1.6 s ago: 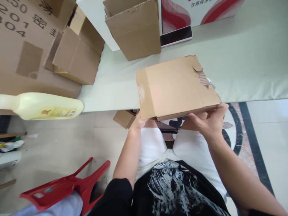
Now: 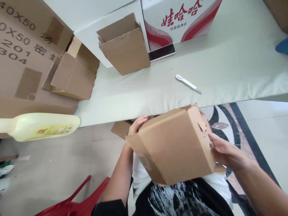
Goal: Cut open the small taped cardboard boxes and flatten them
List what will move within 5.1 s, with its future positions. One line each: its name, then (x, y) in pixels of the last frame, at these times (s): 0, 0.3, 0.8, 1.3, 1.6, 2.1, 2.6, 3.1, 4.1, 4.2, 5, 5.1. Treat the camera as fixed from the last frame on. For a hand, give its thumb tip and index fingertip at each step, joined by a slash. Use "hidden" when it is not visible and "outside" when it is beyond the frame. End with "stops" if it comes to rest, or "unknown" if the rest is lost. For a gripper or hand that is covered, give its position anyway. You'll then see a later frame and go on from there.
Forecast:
small cardboard box with torn flap: (173, 146) (174, 152) (178, 151) (173, 135) (167, 122) (241, 60) (201, 18) stops
small taped cardboard box: (73, 78) (73, 78) (73, 78) (73, 78) (73, 78) (73, 78) (73, 78) (73, 78) (109, 93) (135, 101) (145, 101) (144, 100)
right hand: (208, 145)/(197, 136) (200, 150)/(192, 149) (204, 146)/(194, 144) (193, 129)/(190, 120) (211, 129)/(199, 121) (240, 112)/(236, 102) (226, 26)/(214, 41) (155, 96)/(154, 91) (156, 96)/(155, 87) (159, 99)/(158, 85) (161, 104)/(161, 86) (167, 107)/(165, 84)

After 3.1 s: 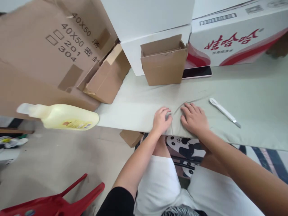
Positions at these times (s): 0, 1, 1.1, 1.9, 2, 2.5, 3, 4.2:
white utility knife: (225, 112) (225, 112) (225, 112) (225, 112) (225, 112) (225, 112) (225, 112) (279, 133)
small taped cardboard box: (103, 84) (142, 105) (173, 124) (179, 123) (178, 123) (191, 121) (199, 122) (196, 120)
left hand: (168, 116)/(170, 112) (126, 109)/(132, 107) (150, 122)/(156, 122) (165, 140)/(161, 122) (163, 139)/(156, 118) (178, 138)/(176, 141) (185, 116)/(191, 106) (186, 118)/(191, 106)
right hand: (182, 114)/(181, 108) (186, 116)/(187, 105) (198, 124)/(200, 108) (201, 132)/(201, 110) (210, 137)/(207, 107) (206, 127)/(199, 120) (221, 114)/(228, 111) (218, 111)/(221, 118)

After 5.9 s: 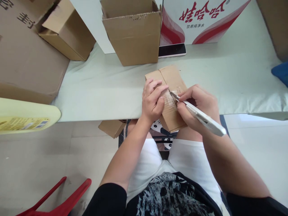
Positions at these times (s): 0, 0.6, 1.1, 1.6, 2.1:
white utility knife: (199, 114) (236, 121) (209, 85) (198, 87) (198, 87)
small taped cardboard box: (168, 97) (170, 98) (165, 98) (158, 95) (158, 92)
left hand: (163, 97)/(167, 87) (162, 98)/(166, 87) (149, 100)/(149, 86) unknown
right hand: (180, 105)/(180, 105) (196, 114)/(201, 117) (208, 95)/(211, 87) (182, 107)/(174, 99) (193, 101)/(189, 103)

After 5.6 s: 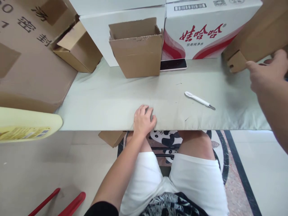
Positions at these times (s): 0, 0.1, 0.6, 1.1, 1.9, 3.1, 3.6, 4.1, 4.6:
small taped cardboard box: (256, 36) (246, 48) stops
small taped cardboard box: (80, 49) (80, 49) (80, 49) (85, 49) hidden (168, 111) (168, 98) (163, 102) (163, 101)
left hand: (153, 116)/(153, 109) (153, 116)/(153, 109) (134, 113)/(137, 111) (80, 52)/(57, 35) unknown
right hand: (239, 59)/(266, 56) (227, 67)/(242, 68) (161, 112)/(159, 106) (161, 112)/(159, 107) (162, 112)/(161, 106) (195, 119)/(192, 100) (183, 135)/(177, 110) (194, 114)/(186, 110) (196, 111)/(201, 109)

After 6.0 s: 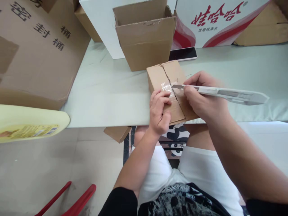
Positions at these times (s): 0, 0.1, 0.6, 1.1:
white utility knife: (223, 93) (215, 96) (202, 96) (218, 87)
right hand: (185, 88)/(185, 89) (181, 88)/(182, 89) (176, 89)/(176, 87) (178, 90)/(184, 97)

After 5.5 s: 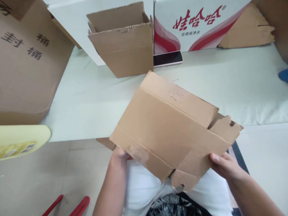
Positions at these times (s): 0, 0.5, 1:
small taped cardboard box: (173, 132) (218, 78) outside
left hand: (132, 145)/(135, 140) (145, 113)/(143, 107) (149, 114)/(148, 107)

